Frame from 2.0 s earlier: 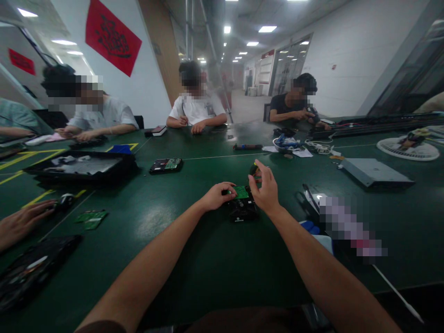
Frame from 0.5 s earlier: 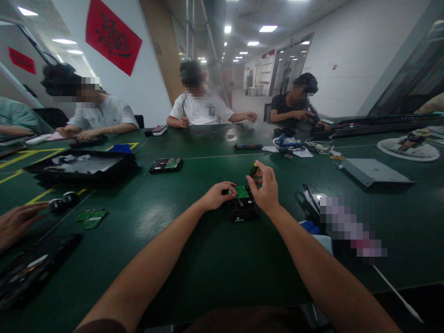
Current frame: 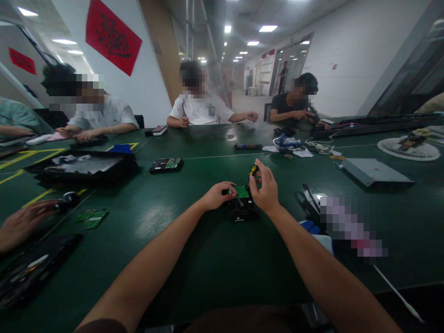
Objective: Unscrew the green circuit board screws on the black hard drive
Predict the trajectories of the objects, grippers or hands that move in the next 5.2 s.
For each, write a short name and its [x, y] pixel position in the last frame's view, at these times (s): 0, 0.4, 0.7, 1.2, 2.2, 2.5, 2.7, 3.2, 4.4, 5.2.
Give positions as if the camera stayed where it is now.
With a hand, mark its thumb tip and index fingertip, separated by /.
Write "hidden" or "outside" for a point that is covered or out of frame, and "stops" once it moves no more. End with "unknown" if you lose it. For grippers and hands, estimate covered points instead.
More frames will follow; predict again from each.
yellow and black screwdriver: [253, 171] [253, 171] [253, 172] [255, 172] [253, 172] [254, 174] [264, 171] [268, 182] hidden hidden
right hand: [252, 177]/[256, 160] [252, 177]/[256, 159] [251, 177]/[256, 159] [250, 178]/[255, 160] [250, 179]/[256, 159] [249, 179]/[255, 161] [258, 174]/[267, 158] [265, 181]/[264, 181] [256, 183]/[255, 183] [244, 185]/[243, 187]

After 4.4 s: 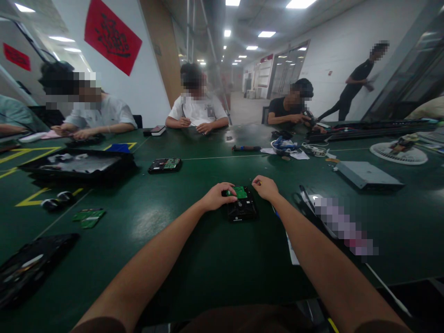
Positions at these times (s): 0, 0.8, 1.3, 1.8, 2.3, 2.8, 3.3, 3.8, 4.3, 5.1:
yellow and black screwdriver: hidden hidden hidden hidden hidden [252, 163] [238, 151] [246, 161] [248, 167] [248, 167]
right hand: [254, 184]/[253, 184] [243, 185]/[242, 187] [243, 186]/[241, 188] [243, 186]/[242, 188] [243, 186]/[241, 188] [249, 162]/[245, 155] [231, 149]/[231, 143] [243, 159]/[243, 156] [246, 165]/[245, 164] [247, 166]/[245, 164]

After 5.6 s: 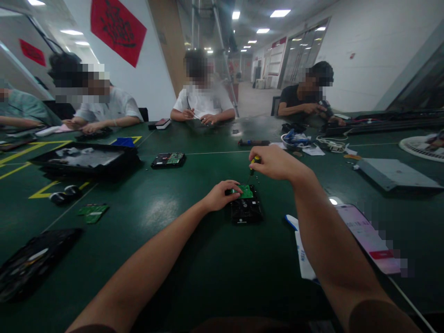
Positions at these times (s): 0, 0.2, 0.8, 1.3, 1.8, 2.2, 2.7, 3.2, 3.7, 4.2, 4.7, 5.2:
right hand: [252, 164]/[250, 162] [253, 164]/[251, 161] [254, 163]/[255, 162] [255, 164]/[254, 162] [255, 163]/[254, 162] [249, 165]/[245, 165] [247, 162]/[249, 162] [245, 161]/[246, 165] [247, 163]/[243, 162] [244, 160]/[243, 166] stops

